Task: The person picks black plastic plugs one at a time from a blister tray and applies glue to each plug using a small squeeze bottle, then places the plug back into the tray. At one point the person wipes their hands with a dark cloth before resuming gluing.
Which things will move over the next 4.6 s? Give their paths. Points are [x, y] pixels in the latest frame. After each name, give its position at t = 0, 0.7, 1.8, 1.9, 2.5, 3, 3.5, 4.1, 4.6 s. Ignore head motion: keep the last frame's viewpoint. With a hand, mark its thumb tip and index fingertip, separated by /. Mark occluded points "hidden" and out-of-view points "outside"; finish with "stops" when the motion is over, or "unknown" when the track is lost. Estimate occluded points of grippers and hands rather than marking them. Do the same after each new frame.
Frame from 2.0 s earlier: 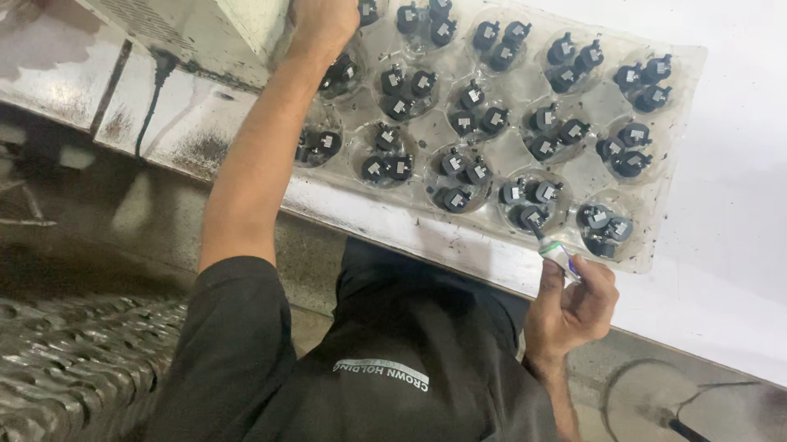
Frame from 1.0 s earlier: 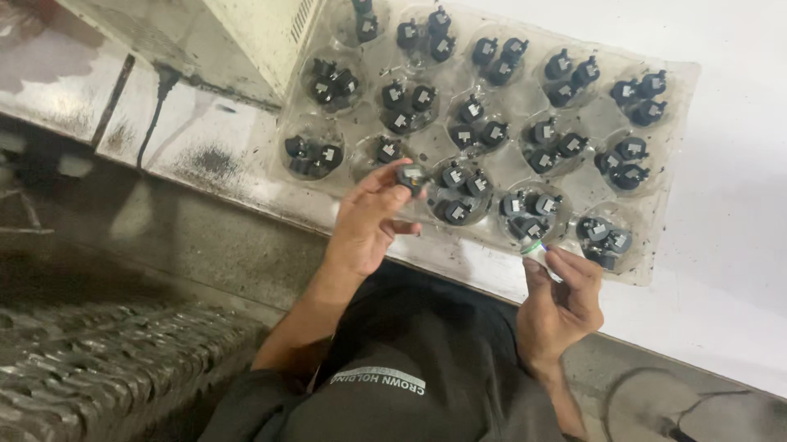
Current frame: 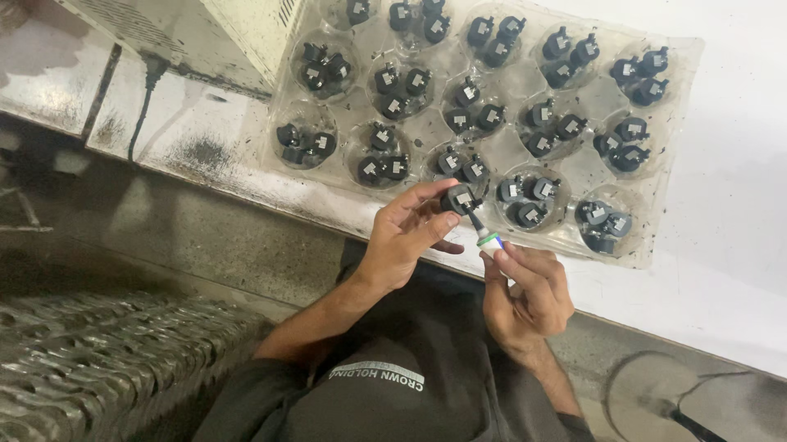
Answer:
small white glue tube: [489, 243] [501, 250] [490, 244] [489, 246] [487, 248] [548, 252] [576, 253] [580, 251] [568, 245]
black plastic plug: [460, 199] [460, 217] [458, 218] [458, 219] [446, 209] hidden hidden [332, 6] [332, 6]
black plastic plug: [338, 69] [338, 69] [338, 69] [338, 69] [338, 69] [338, 69] [338, 69] [362, 78] [382, 85]
left hand: [450, 220]/[453, 183] [447, 220]/[448, 214] [445, 220]/[444, 215] [443, 218]/[444, 217] [431, 201]/[436, 211] outside outside [332, 66]/[330, 55] [379, 96]/[383, 90]
right hand: [488, 254]/[501, 253] [498, 258]/[511, 263] [486, 255]/[498, 258] [486, 256]/[498, 258] [487, 260]/[498, 258] [542, 265]/[555, 265] [572, 266]/[587, 264] [575, 267]/[589, 266] [566, 261]/[581, 253]

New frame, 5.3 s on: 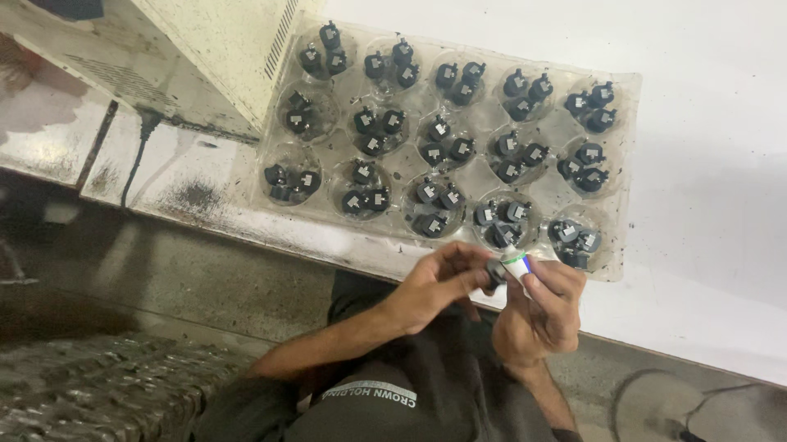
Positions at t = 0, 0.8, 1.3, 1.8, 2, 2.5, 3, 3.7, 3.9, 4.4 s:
small white glue tube: [516, 265] [482, 259] [480, 263] [478, 266] [481, 264] [533, 259] [489, 263] [479, 258] stops
black plastic plug: [494, 273] [450, 216] [449, 220] [446, 218] [447, 233] stops
left hand: [477, 277]/[490, 255] [436, 234]/[446, 203] [433, 237]/[444, 206] [431, 236]/[442, 210] [434, 236]/[442, 222] [431, 232]/[432, 231] stops
right hand: [509, 271]/[528, 277] [482, 267]/[495, 270] [480, 273]/[493, 275] [479, 275]/[492, 278] [482, 273]/[495, 278] [535, 269]/[554, 267] [485, 270]/[499, 273] [475, 268]/[484, 268] stops

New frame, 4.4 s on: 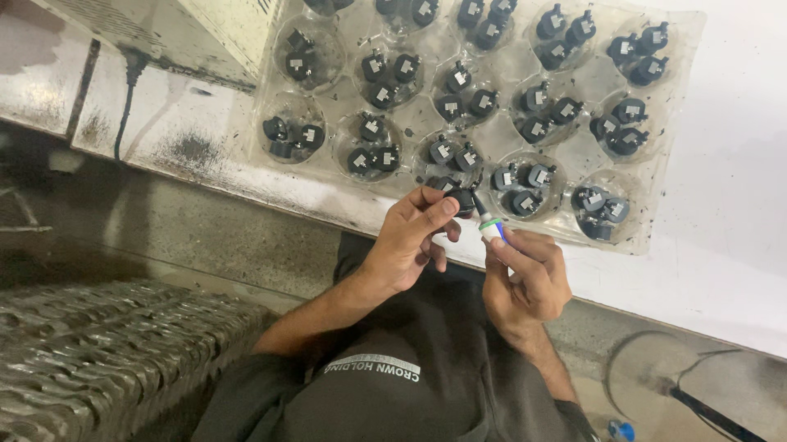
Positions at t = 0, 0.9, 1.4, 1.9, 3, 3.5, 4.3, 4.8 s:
small white glue tube: [492, 230] [505, 233] [526, 234] [554, 233] [517, 233] [500, 231] [496, 235] [492, 238]
black plastic plug: [459, 201] [317, 64] [327, 69] stops
black plastic plug: [300, 41] hidden hidden hidden [468, 186] [464, 183] [460, 188] [457, 188]
left hand: [446, 205]/[447, 202] [333, 68]/[320, 55] [318, 15]/[283, 26] [339, 36]/[322, 10] [452, 206]/[461, 171] [451, 204]/[457, 167] [449, 208]/[453, 172] [445, 208]/[450, 177]
right hand: [488, 239]/[499, 241] [505, 245]/[516, 240] [529, 248]/[544, 243] [547, 244]/[565, 228] [515, 241]/[538, 234] [502, 239]/[517, 234] [500, 241]/[512, 240] [499, 247]/[509, 243]

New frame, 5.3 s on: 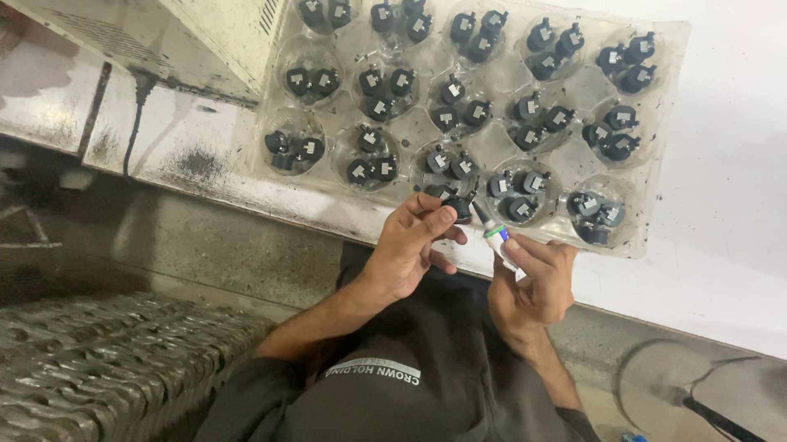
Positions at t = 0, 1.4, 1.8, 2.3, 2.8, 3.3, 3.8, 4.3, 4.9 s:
small white glue tube: [498, 239] [492, 242] [504, 237] [537, 243] [562, 241] [558, 237] [517, 223] [559, 213] [486, 233]
black plastic plug: [456, 210] [452, 212] [399, 158] [313, 55] stops
black plastic plug: [298, 80] [298, 80] [298, 80] [297, 81] [296, 82] [281, 83] [491, 260] [475, 204] [448, 187]
left hand: [443, 215]/[443, 204] [440, 213]/[447, 214] [394, 162]/[390, 154] [319, 53]/[311, 50] [302, 72]/[296, 74] [288, 76]/[276, 73] [487, 253]/[486, 238] [461, 222]/[471, 193] [434, 205]/[443, 174]
right hand: [498, 247]/[513, 245] [491, 246]/[506, 248] [506, 247]/[517, 240] [535, 251]/[549, 245] [561, 254]/[577, 249] [557, 252]/[573, 248] [516, 239]/[537, 235] [554, 224]/[566, 216] [486, 243]/[497, 241]

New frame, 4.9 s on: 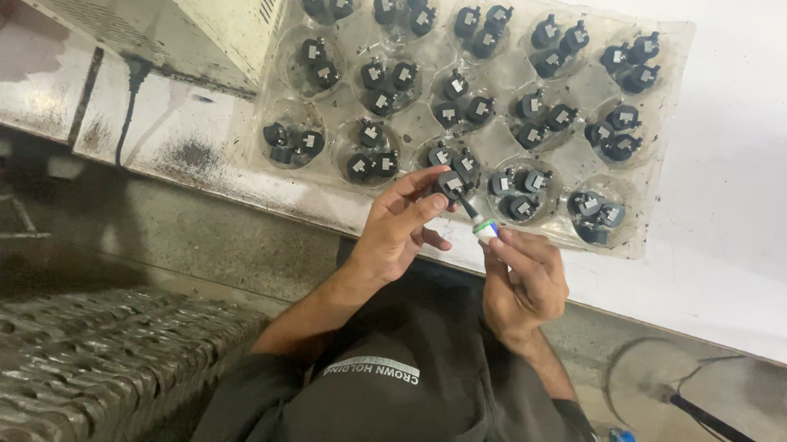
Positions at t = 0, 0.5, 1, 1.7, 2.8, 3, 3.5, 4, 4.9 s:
small white glue tube: [487, 232] [484, 230] [485, 234] [489, 230] [493, 232] [493, 233] [490, 239] [511, 241] [518, 240]
black plastic plug: [451, 185] [451, 190] [453, 192] [458, 207] [459, 208] [460, 209] [454, 209] [453, 213] [295, 70]
left hand: [436, 202]/[445, 172] [436, 205]/[445, 174] [437, 206]/[448, 181] [443, 210]/[444, 207] [444, 212]/[445, 206] [442, 212]/[447, 210] [432, 202]/[443, 215] [426, 201]/[448, 227] [306, 73]/[286, 66]
right hand: [487, 242]/[499, 240] [486, 240]/[498, 240] [486, 246]/[498, 249] [491, 243]/[500, 244] [492, 242]/[504, 246] [493, 245]/[506, 247] [491, 251]/[502, 251] [514, 257]/[525, 255] [522, 255]/[532, 251]

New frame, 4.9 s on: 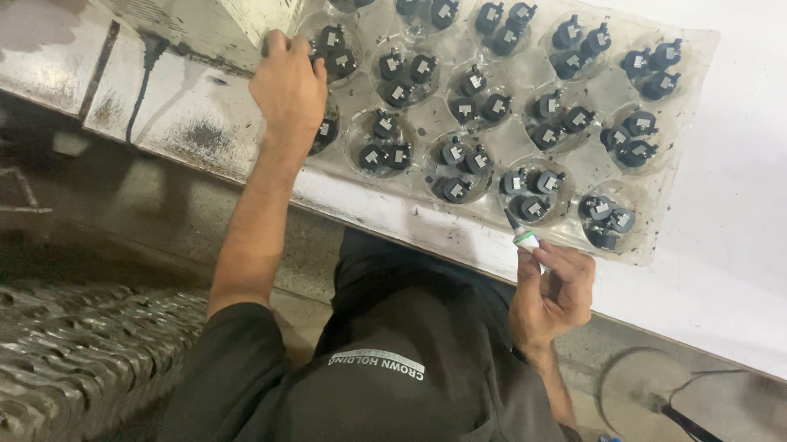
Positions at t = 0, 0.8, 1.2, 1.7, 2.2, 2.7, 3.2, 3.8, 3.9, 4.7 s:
small white glue tube: [526, 241] [537, 233] [540, 230] [534, 232] [540, 240] [514, 236] [496, 229] [495, 233] [496, 233] [531, 237]
black plastic plug: [326, 130] [318, 130] [318, 134] [459, 214] [509, 280] [465, 183] [464, 186] [464, 187] [465, 187] [468, 201]
left hand: [321, 61]/[302, 52] [325, 126]/[313, 112] [335, 132]/[318, 121] [460, 229]/[464, 200] [499, 293]/[512, 259] [447, 202]/[456, 170] [447, 203]/[458, 173] [447, 203]/[459, 174] [447, 204]/[458, 174] [449, 205]/[453, 197]
right hand: [528, 256]/[540, 252] [535, 240]/[551, 235] [544, 245]/[557, 236] [532, 241]/[553, 238] [540, 248]/[559, 247] [511, 243]/[532, 242] [498, 239]/[512, 235] [496, 241]/[510, 240] [496, 242]/[510, 241] [529, 246]/[550, 245]

